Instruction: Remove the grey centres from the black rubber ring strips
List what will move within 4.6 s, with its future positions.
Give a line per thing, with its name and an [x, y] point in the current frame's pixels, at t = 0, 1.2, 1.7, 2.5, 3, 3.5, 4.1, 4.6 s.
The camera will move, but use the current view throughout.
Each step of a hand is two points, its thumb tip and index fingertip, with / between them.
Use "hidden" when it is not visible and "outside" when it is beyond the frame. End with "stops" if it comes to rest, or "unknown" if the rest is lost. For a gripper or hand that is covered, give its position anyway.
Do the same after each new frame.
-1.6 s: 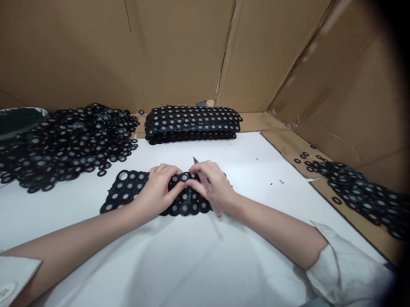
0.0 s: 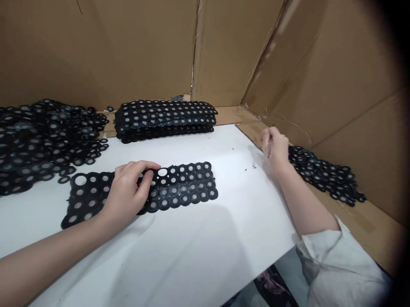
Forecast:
black rubber ring strip: [145, 191] [195, 170] [203, 172] [201, 175] [204, 172] [204, 171] [205, 170] [199, 168]
pink pen-shaped tool: [268, 147] [243, 156] [242, 156] [210, 151] [194, 171] [191, 175] [186, 180] [192, 177]
left hand: [153, 172]/[160, 170] [152, 173]/[154, 167] [157, 173]/[158, 161] [157, 178]/[158, 160] [156, 179]/[156, 166] [161, 177]/[157, 163] [162, 178]/[156, 172] [154, 170]/[147, 159]
right hand: [265, 133]/[259, 137] [233, 147]/[232, 148] [238, 149]/[235, 147] [192, 149]/[182, 161] [175, 169]/[174, 171] [178, 175]/[176, 173] [172, 178]/[170, 177] [176, 177]/[177, 175]

